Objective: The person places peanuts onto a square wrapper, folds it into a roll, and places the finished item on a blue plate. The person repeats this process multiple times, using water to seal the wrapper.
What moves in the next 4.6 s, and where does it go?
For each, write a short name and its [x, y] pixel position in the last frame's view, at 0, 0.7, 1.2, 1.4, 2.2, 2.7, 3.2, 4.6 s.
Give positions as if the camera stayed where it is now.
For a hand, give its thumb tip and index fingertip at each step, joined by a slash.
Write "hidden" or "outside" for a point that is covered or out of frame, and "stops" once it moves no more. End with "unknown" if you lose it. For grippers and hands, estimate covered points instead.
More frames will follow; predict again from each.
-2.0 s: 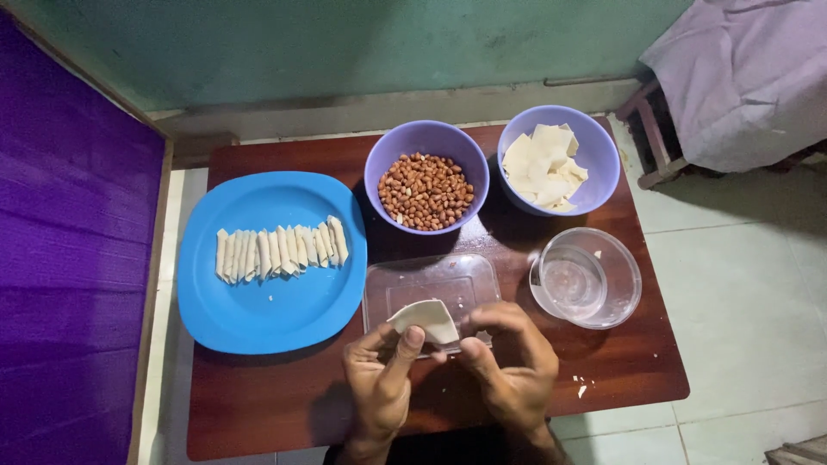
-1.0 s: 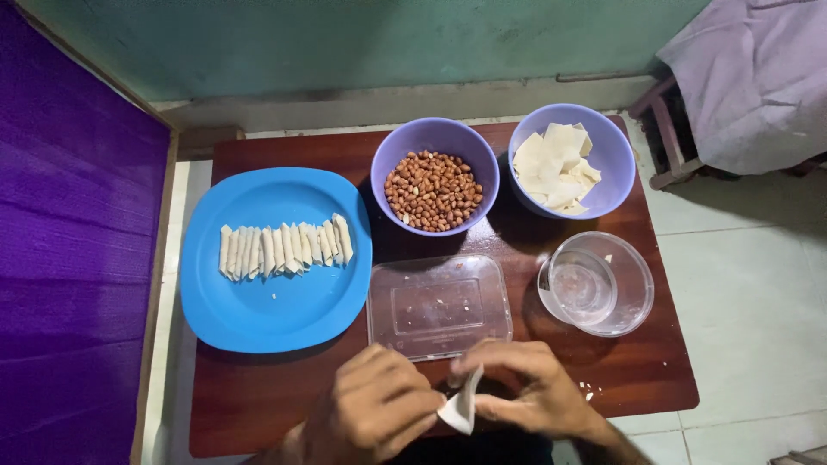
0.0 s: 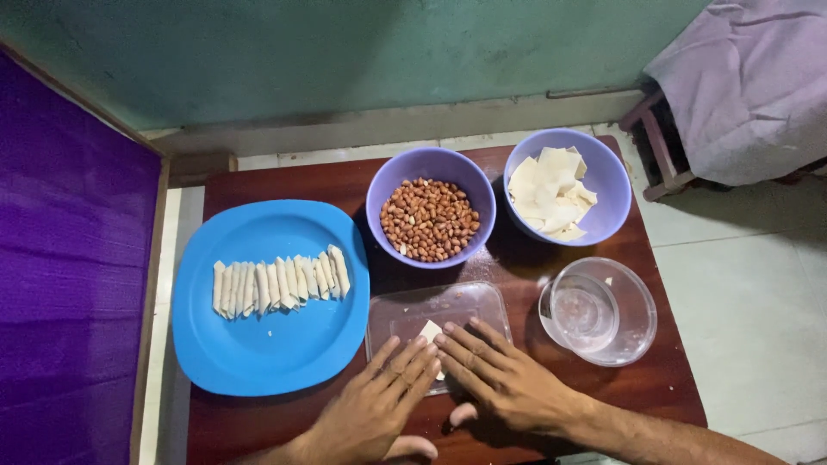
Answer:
left hand: [445, 455]/[437, 362] [438, 419]/[453, 364] [420, 378]/[441, 366] [427, 403]/[421, 372] [424, 394]/[432, 356] [436, 401]/[432, 340] [434, 396]/[438, 361] [440, 393]/[428, 352]
right hand: [445, 422]/[437, 353] [441, 407]/[443, 339] [443, 400]/[437, 351] [446, 379]/[444, 343] [451, 390]/[446, 366] [444, 389]/[434, 342] [452, 387]/[446, 358] [445, 395]/[438, 343]

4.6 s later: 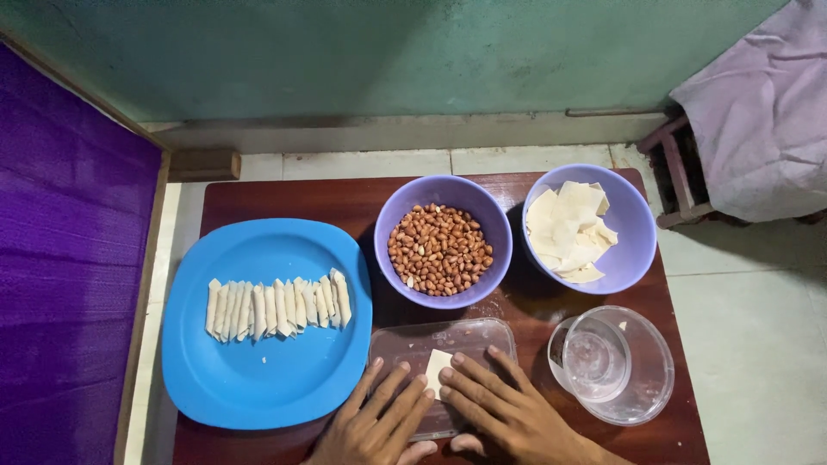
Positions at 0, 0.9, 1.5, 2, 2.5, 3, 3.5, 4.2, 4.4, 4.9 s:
square dough wrapper: [438, 372] [440, 376] [440, 382] [444, 383] [444, 384] [448, 386] [448, 392] [455, 404] [460, 427] [461, 417]
left hand: [442, 441]/[431, 397] [427, 426]/[447, 406] [434, 432]/[444, 415] [440, 449]/[442, 405] [444, 457]/[444, 400] [447, 461]/[436, 391] [442, 452]/[435, 395] outside/[443, 414] outside/[455, 459] outside/[446, 429]
right hand: [446, 443]/[443, 391] [449, 448]/[446, 390] [447, 452]/[451, 377] [454, 439]/[454, 388] [453, 415]/[453, 391] [450, 424]/[457, 400] [451, 427]/[458, 406] [462, 428]/[465, 410] [477, 418]/[476, 410] [453, 397]/[446, 369]

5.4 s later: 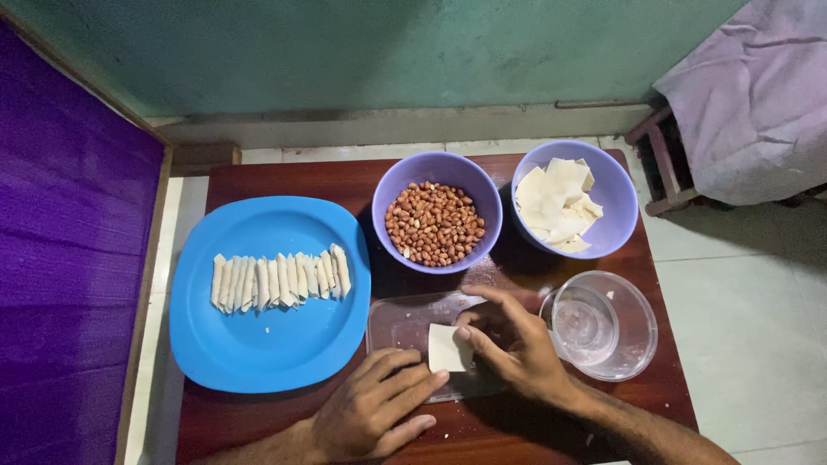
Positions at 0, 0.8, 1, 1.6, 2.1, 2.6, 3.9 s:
square dough wrapper: [450, 349] [437, 335] [432, 334] [437, 336] [437, 334] [434, 335] [438, 343]
left hand: [435, 416]/[442, 375] [437, 419]/[432, 374] [433, 412]/[433, 362] [430, 413]/[428, 372] [434, 413]/[431, 364] [433, 414]/[433, 362] [433, 436]/[443, 374]
right hand: [463, 334]/[461, 292] [456, 359]/[445, 334] [455, 357]/[442, 343] [454, 380]/[450, 373] [461, 375]/[440, 364] [459, 383]/[443, 368] [423, 267]/[398, 226]

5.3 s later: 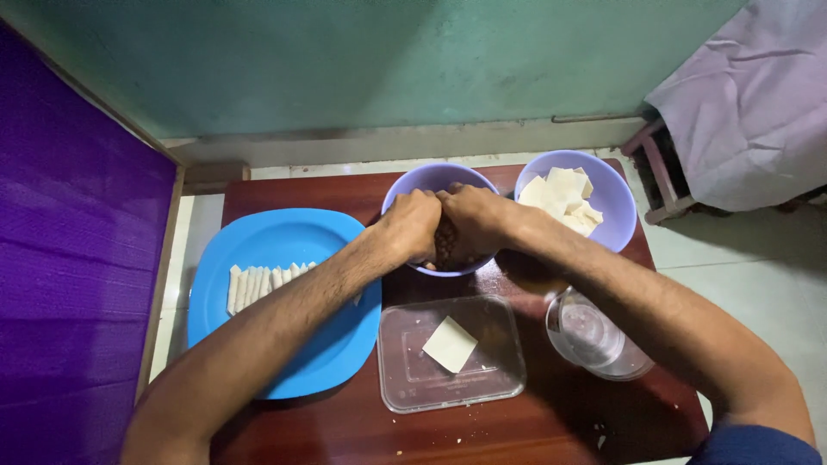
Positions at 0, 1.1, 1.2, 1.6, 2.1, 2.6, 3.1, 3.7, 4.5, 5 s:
handful of peanuts: [445, 222] [446, 191] [448, 192] [452, 195] [446, 208] [445, 221] [443, 230] [448, 195] [445, 211] [443, 230]
left hand: [427, 248]/[426, 210] [427, 212]/[427, 196] [428, 215]/[426, 194] [429, 217]/[431, 200] [433, 220]/[428, 205] [419, 252]/[419, 220] [438, 259]/[425, 198] [433, 212]/[435, 187] [425, 254]/[419, 216] [437, 260]/[425, 219]
right hand: [454, 254]/[440, 204] [447, 210]/[445, 193] [443, 209]/[440, 193] [449, 210]/[441, 198] [448, 216]/[431, 211] [459, 247]/[443, 212] [449, 257]/[439, 213] [449, 223]/[444, 200] [459, 220]/[445, 207] [444, 255]/[439, 219]

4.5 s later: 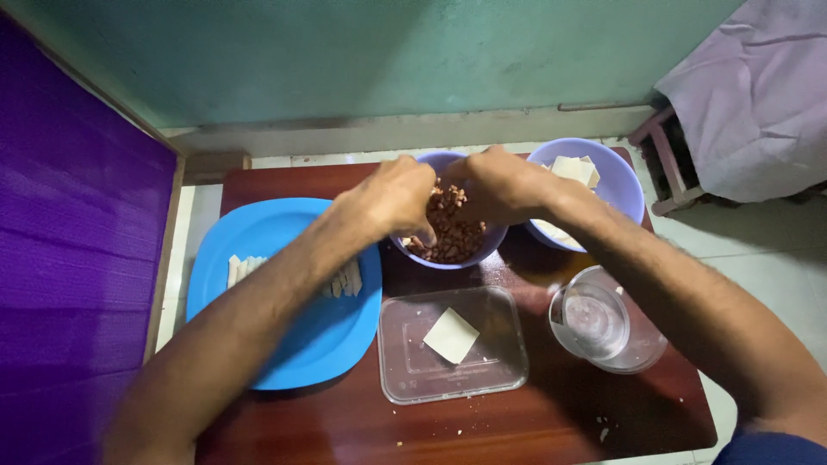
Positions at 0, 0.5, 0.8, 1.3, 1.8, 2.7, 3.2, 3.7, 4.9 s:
handful of peanuts: [447, 200] [445, 220] [447, 198] [451, 189] [458, 192] hidden hidden hidden hidden
left hand: [427, 243]/[421, 205] [439, 250]/[427, 208] [433, 213]/[429, 192] [434, 202]/[430, 190] [432, 194]/[437, 183] [404, 195]/[409, 192] [400, 204]/[405, 197] [400, 202]/[403, 195] [406, 198]/[408, 189]
right hand: [461, 209]/[447, 195] [446, 245]/[441, 209] [449, 221]/[441, 191] [451, 212]/[450, 194] [464, 182]/[448, 188] [443, 218]/[427, 203] [465, 202]/[457, 199] [462, 195]/[458, 192] [417, 225]/[422, 214]

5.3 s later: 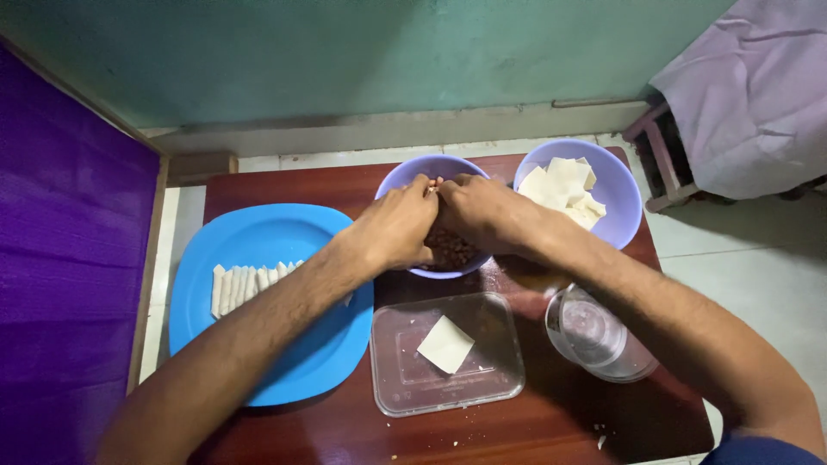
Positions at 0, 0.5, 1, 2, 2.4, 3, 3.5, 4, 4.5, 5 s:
left hand: [425, 254]/[428, 205] [412, 213]/[426, 176] [412, 216]/[424, 190] [422, 226]/[429, 207] [425, 248]/[431, 206] [420, 230]/[426, 199] [419, 226]/[427, 185] [423, 251]/[424, 194] [427, 229]/[439, 171] [437, 243]/[444, 218]
right hand: [442, 217]/[446, 205] [455, 223]/[443, 220] [434, 246]/[433, 236] [464, 228]/[443, 194] [469, 202]/[458, 181] [446, 183]/[452, 174] [462, 194]/[460, 175] [446, 207]/[442, 195] [455, 155]/[457, 162] [446, 185]/[447, 176]

